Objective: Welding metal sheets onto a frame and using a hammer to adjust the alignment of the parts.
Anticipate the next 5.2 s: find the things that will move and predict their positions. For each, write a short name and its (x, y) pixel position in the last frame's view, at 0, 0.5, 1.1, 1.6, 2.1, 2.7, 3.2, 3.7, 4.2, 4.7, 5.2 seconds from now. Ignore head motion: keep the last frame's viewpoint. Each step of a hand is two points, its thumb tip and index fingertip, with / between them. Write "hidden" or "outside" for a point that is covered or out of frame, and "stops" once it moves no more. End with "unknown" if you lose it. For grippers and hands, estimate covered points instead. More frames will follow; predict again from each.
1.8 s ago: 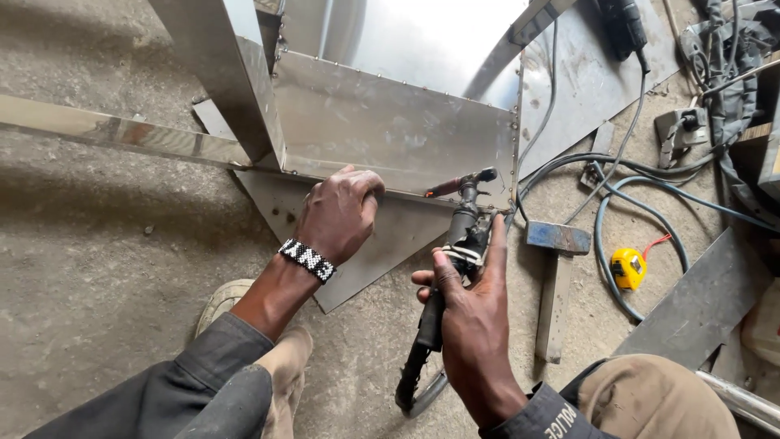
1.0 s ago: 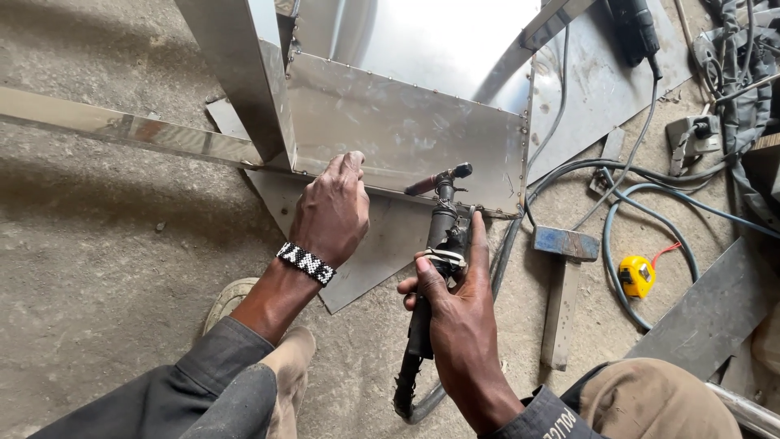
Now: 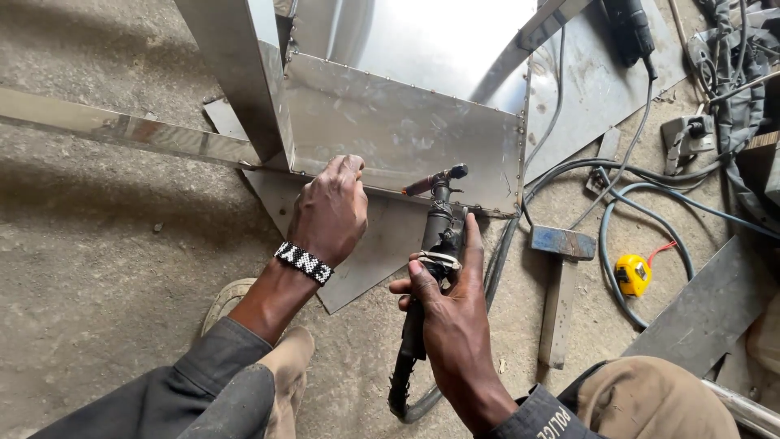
black TIG welding torch: (435, 257) (434, 253) (412, 254) (407, 257) (410, 251) (379, 251) (376, 253) (381, 249) (471, 217) (391, 238) (384, 246)
left hand: (356, 183)/(362, 172) (354, 178)/(364, 168) (392, 202)/(404, 193) (384, 198)/(394, 195) (334, 172)/(349, 171) (297, 175)/(320, 171) (308, 181)/(327, 175) (272, 180)/(297, 178) (244, 194)/(265, 186) stops
right hand: (415, 261)/(475, 210) (416, 256)/(476, 208) (389, 261)/(444, 201) (378, 262)/(444, 205) (389, 256)/(447, 203) (355, 259)/(412, 198) (352, 262)/(407, 201) (362, 257)/(418, 196) (460, 211)/(513, 189) (364, 243)/(422, 185) (360, 252)/(417, 192)

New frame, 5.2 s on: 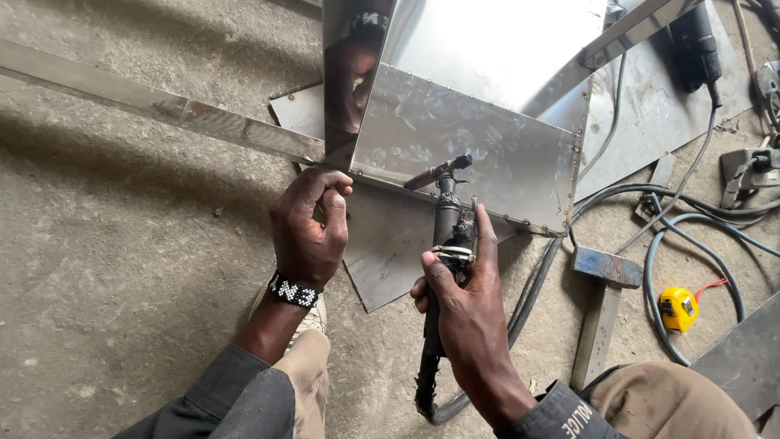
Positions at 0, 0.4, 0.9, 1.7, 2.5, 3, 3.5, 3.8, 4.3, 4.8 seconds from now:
black TIG welding torch: (450, 252) (441, 260) (441, 261) (441, 260) (445, 259) (449, 258) (458, 254) (491, 242) (487, 242) (459, 246)
left hand: (325, 189)/(348, 184) (326, 189)/(347, 184) (327, 186)/(348, 182) (310, 185)/(330, 182) (305, 221)/(329, 216) (302, 238)/(326, 235) (303, 240)/(328, 236) (304, 241)/(329, 237) (304, 237)/(328, 235) (301, 234)/(326, 234)
right hand: (429, 256)/(486, 203) (414, 263)/(471, 211) (415, 265)/(479, 210) (417, 265)/(480, 211) (420, 262)/(485, 213) (425, 258)/(486, 210) (435, 256)/(497, 208) (472, 238)/(533, 203) (468, 236)/(526, 197) (440, 244)/(493, 198)

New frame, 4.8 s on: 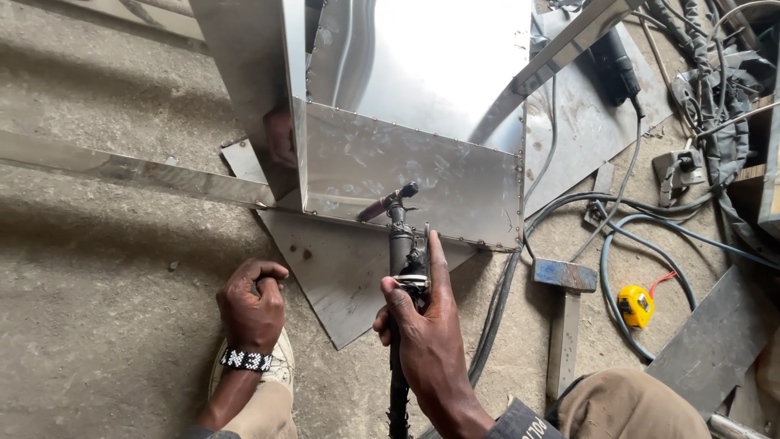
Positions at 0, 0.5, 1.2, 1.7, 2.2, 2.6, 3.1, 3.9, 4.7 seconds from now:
black TIG welding torch: (408, 279) (403, 278) (383, 282) (372, 291) (372, 293) (384, 286) (370, 252) (365, 254) (529, 231)
right hand: (387, 280)/(438, 228) (381, 277)/(433, 226) (360, 286)/(410, 228) (348, 298)/(396, 235) (347, 300)/(399, 237) (361, 289)/(415, 233) (348, 258)/(397, 199) (350, 257)/(393, 201) (513, 231)/(555, 203)

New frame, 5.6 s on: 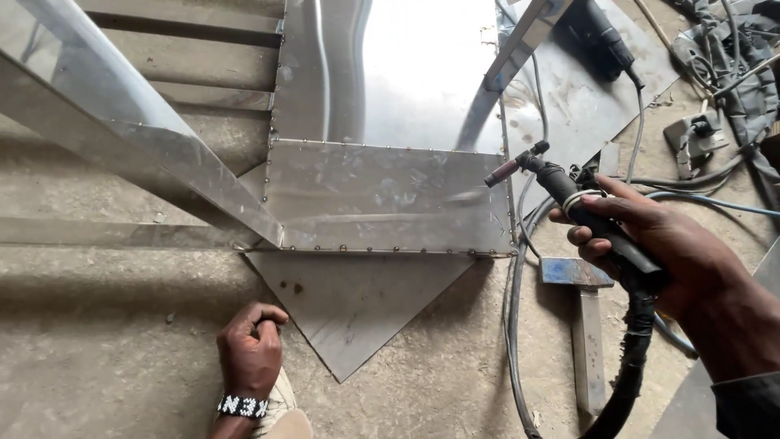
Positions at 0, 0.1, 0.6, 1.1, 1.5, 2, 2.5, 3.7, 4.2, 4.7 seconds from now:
black TIG welding torch: (581, 204) (583, 198) (474, 252) (421, 226) (416, 216) (411, 215) (415, 217) stops
blue-headed hammer with metal handle: (585, 320) (585, 320) (585, 320) (591, 317) (638, 284) (565, 295) (573, 286) (619, 276) (611, 266) (598, 273)
left hand: (261, 322)/(285, 322) (263, 322)/(285, 323) (489, 269)/(486, 283) (436, 250)/(407, 220) (423, 236)/(405, 213) (417, 240)/(398, 208) (419, 237)/(398, 212) stops
right hand: (582, 199)/(572, 189) (586, 197)/(581, 169) (559, 297)/(527, 237) (570, 318)/(592, 312) (598, 292)/(612, 259) (531, 305)/(541, 272) (534, 297)/(539, 269) (563, 285)/(572, 271) (565, 276)/(582, 270) (563, 299)/(583, 282)

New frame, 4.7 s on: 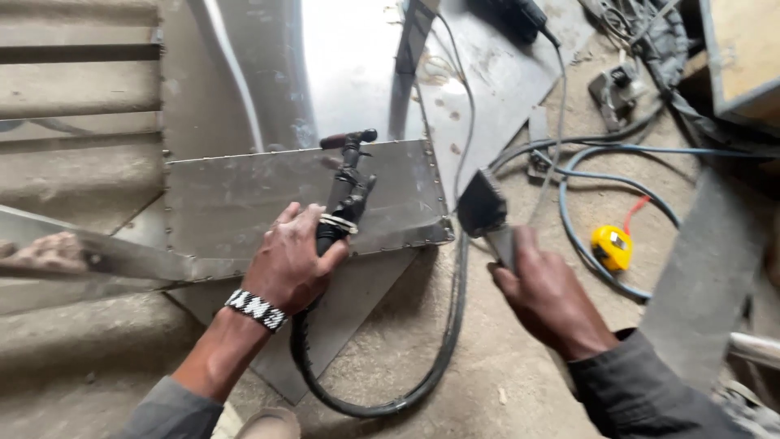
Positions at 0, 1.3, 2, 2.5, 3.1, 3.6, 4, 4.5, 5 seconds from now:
blue-headed hammer with metal handle: (505, 250) (515, 192) (468, 175) (462, 167) (454, 168) (420, 159) (436, 171) (520, 208) (521, 208)
left hand: (342, 243)/(322, 215) (346, 243)/(321, 214) (342, 243)/(318, 221) (345, 240)/(320, 218) (344, 239)/(320, 221) (339, 233)/(327, 225) (339, 231)/(328, 225) (342, 236)/(331, 226) (347, 223)/(334, 225)
right hand: (493, 277)/(511, 254) (488, 206)/(517, 196) (449, 195)/(469, 177) (441, 183)/(463, 172) (432, 178)/(454, 168) (416, 162)/(425, 161) (423, 181)/(448, 182) (515, 223)/(525, 211) (396, 235)/(421, 241)

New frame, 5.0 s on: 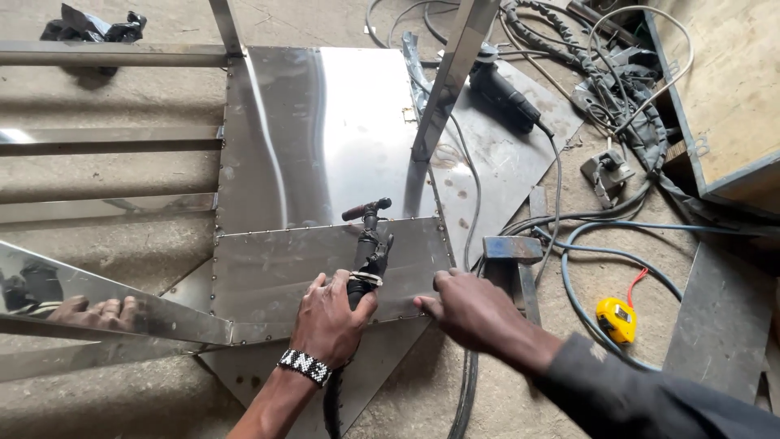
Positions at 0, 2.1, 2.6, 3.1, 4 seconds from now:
black TIG welding torch: (364, 278) (205, 171) (173, 185) stops
right hand: (414, 304)/(436, 310) (194, 175)/(192, 162) (158, 194)/(157, 171) (165, 199)/(161, 196) (167, 195)/(164, 197)

